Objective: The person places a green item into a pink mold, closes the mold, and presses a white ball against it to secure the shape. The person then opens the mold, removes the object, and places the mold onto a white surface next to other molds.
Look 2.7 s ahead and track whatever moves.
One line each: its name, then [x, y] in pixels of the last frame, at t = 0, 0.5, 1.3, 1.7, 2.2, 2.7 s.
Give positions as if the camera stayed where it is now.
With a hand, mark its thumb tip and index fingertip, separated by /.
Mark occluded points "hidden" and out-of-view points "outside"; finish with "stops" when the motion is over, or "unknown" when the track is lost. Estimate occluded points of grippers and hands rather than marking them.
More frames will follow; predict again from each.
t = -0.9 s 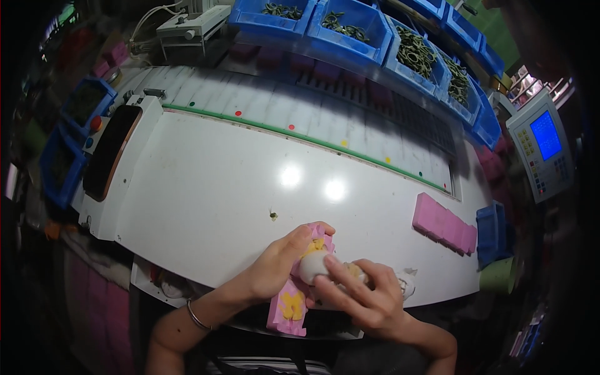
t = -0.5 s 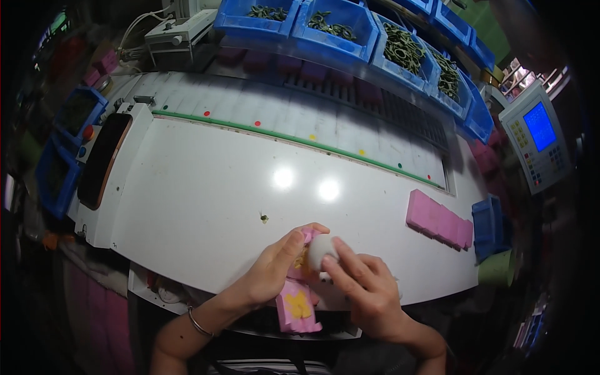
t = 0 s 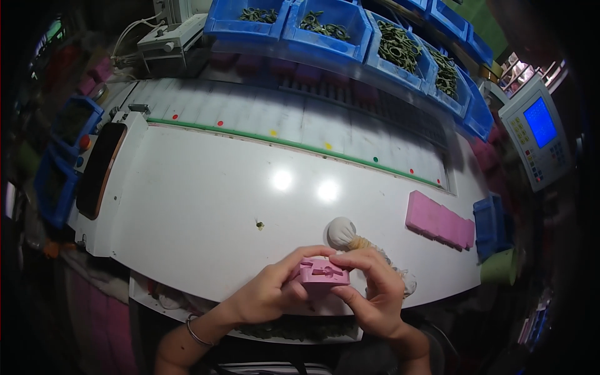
pink rubber mold: [323, 275] [298, 271] [162, 76] [161, 68] hidden hidden
left hand: [303, 284]/[330, 252] [319, 285]/[329, 239] [165, 85]/[154, 76] [256, 219]/[263, 199] [272, 344]/[285, 327] [349, 289]/[371, 276]
right hand: [334, 287]/[337, 259] [321, 285]/[327, 258] [288, 327]/[285, 257] [279, 283]/[291, 232] [285, 362]/[273, 312] [460, 231]/[471, 222]

